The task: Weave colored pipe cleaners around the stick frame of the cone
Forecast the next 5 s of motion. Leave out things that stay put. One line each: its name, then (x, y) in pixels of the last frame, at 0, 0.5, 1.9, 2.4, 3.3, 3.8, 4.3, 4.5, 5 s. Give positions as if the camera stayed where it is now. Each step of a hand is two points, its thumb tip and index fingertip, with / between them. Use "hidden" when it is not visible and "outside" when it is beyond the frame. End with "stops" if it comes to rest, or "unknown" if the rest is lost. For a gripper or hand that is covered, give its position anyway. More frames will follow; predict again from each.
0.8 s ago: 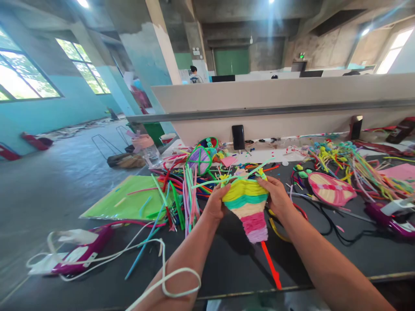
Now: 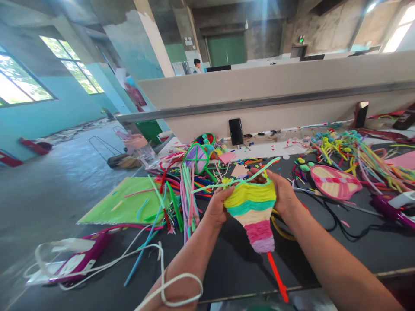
mint green pipe cleaner: (239, 181) (237, 183) (235, 182) (237, 182) (239, 182) (238, 182) (241, 184) (243, 186) (243, 191)
left hand: (235, 189)/(238, 184) (234, 187)/(238, 182) (230, 186)/(235, 184) (230, 186)/(235, 183) (231, 190)/(235, 185) (229, 187)/(235, 182) (190, 172)/(157, 160) (232, 181)/(234, 176) (238, 193)/(241, 188)
right hand: (265, 172)/(256, 172) (263, 173)/(252, 178) (269, 174)/(251, 183) (254, 189)/(251, 184) (254, 185)/(255, 183) (254, 185)/(254, 181) (252, 184)/(253, 184) (251, 186)/(251, 185) (248, 189)/(249, 188)

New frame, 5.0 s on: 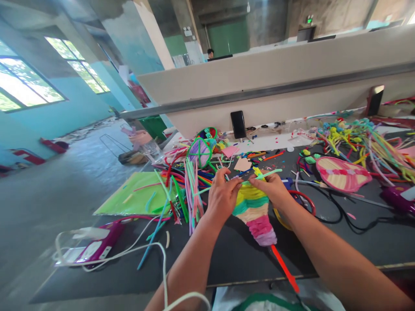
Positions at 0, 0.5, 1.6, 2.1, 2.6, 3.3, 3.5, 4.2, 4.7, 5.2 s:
striped woven pipe-cleaner fan with red handle: (254, 213) (253, 216) (255, 220) (255, 220) (256, 221) (256, 221) (257, 221) (256, 221) (256, 222) (253, 224)
mint green pipe cleaner: (244, 184) (246, 185) (248, 187) (250, 189) (252, 190) (252, 191) (252, 191) (251, 190) (252, 190) (242, 195)
left hand: (240, 186)/(243, 181) (243, 187)/(244, 187) (246, 189)/(246, 193) (248, 194)/(246, 197) (250, 194)/(247, 198) (250, 194)/(247, 197) (248, 193)/(248, 195) (250, 193)/(249, 195) (249, 194)/(248, 197) (239, 185)/(241, 187)
right hand: (250, 182)/(251, 180) (248, 183)/(249, 182) (253, 189)/(252, 187) (254, 189)/(252, 187) (256, 186)/(255, 190) (258, 185)/(255, 188) (259, 184)/(255, 188) (258, 185)/(254, 186) (258, 187)/(254, 188) (259, 186)/(255, 189)

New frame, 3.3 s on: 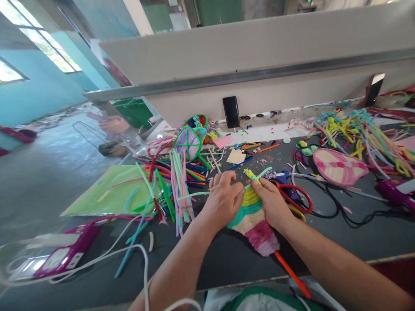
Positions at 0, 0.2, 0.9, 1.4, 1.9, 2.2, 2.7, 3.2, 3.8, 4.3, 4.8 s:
striped woven pipe-cleaner fan with red handle: (250, 221) (251, 221) (250, 221) (251, 223) (247, 225) (245, 229) (250, 237) (251, 238) (251, 236) (252, 241) (252, 243)
mint green pipe cleaner: (246, 187) (246, 187) (245, 186) (245, 187) (235, 192) (230, 197) (220, 205) (225, 206) (179, 222) (170, 241) (174, 241)
left hand: (243, 190)/(240, 194) (241, 190)/(241, 192) (244, 190)/(243, 191) (243, 191)/(241, 194) (231, 182)/(234, 183) (224, 177)/(229, 171) (245, 177)/(255, 185) (229, 188)/(242, 180) (231, 208)/(236, 185) (227, 221)/(235, 204) (222, 222)/(233, 208)
right hand: (253, 181)/(249, 184) (255, 180)/(250, 183) (253, 181)/(248, 182) (253, 183)/(248, 183) (254, 182)/(249, 185) (249, 187)/(245, 188) (249, 190)/(243, 196) (249, 190)/(244, 196) (246, 192)/(241, 199) (242, 198)/(238, 207) (240, 201)/(235, 210)

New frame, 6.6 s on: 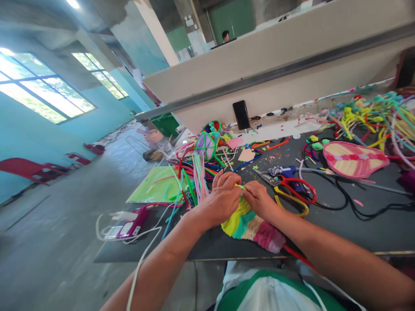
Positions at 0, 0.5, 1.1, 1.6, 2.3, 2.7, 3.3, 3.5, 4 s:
mint green pipe cleaner: (211, 212) (222, 204) (222, 209) (221, 211) (222, 210) (220, 212) (216, 216) (214, 218) (216, 213)
left hand: (239, 197)/(240, 199) (241, 181)/(242, 185) (245, 186)/(243, 189) (247, 184)/(244, 187) (241, 190)/(247, 188) (242, 190)/(238, 196) (237, 203)/(240, 199) (237, 199)/(242, 191) (238, 190)/(241, 189)
right hand: (241, 190)/(247, 200) (241, 189)/(239, 198) (241, 192)/(238, 201) (241, 192)/(242, 202) (242, 189)/(239, 197) (242, 191)/(241, 199) (239, 194)/(238, 202) (238, 194)/(237, 199) (240, 191)/(239, 195)

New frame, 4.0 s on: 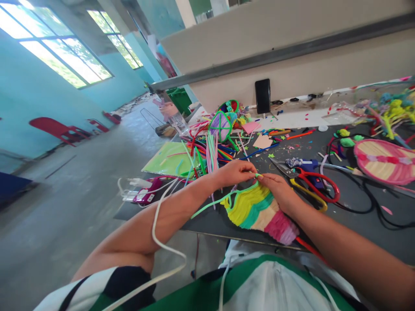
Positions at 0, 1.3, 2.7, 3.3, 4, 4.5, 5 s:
striped woven pipe-cleaner fan with red handle: (263, 215) (262, 183) (256, 201) (257, 201) (256, 202) stops
mint green pipe cleaner: (229, 194) (255, 141) (260, 167) (259, 169) (256, 171) stops
left hand: (255, 175)/(257, 175) (256, 162)/(258, 152) (266, 183)/(268, 176) (266, 182)/(266, 177) (265, 179)/(268, 178) (265, 179)/(265, 179) (264, 180)/(262, 180)
right hand: (258, 177)/(254, 180) (292, 155)/(283, 152) (271, 179)/(273, 169) (268, 177)/(269, 172) (267, 181)/(268, 179) (268, 181)/(267, 180) (267, 183)/(264, 182)

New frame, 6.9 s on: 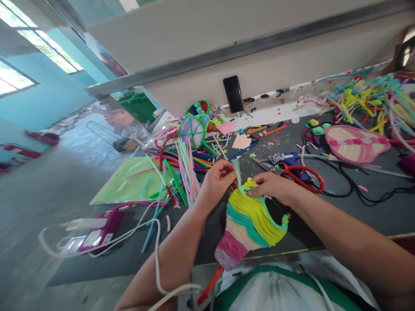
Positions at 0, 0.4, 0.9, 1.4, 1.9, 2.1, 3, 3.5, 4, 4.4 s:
mint green pipe cleaner: (241, 186) (243, 184) (245, 184) (249, 188) (251, 194) (251, 191) (248, 187) (250, 187) (251, 192) (250, 187)
left hand: (240, 175)/(236, 173) (243, 187)/(239, 186) (246, 183)/(245, 182) (252, 188)/(246, 184) (251, 189)/(245, 186) (248, 187)/(241, 183) (244, 183)/(238, 181) (246, 184)/(241, 182) (248, 187)/(244, 185) (245, 184)/(242, 184)
right hand: (245, 196)/(242, 193) (247, 194)/(244, 191) (249, 192)/(249, 190) (249, 191)/(249, 192) (248, 192)/(252, 195) (252, 170)/(250, 180) (252, 181)/(251, 181) (259, 187)/(250, 171) (259, 191)/(249, 175) (256, 187)/(251, 174)

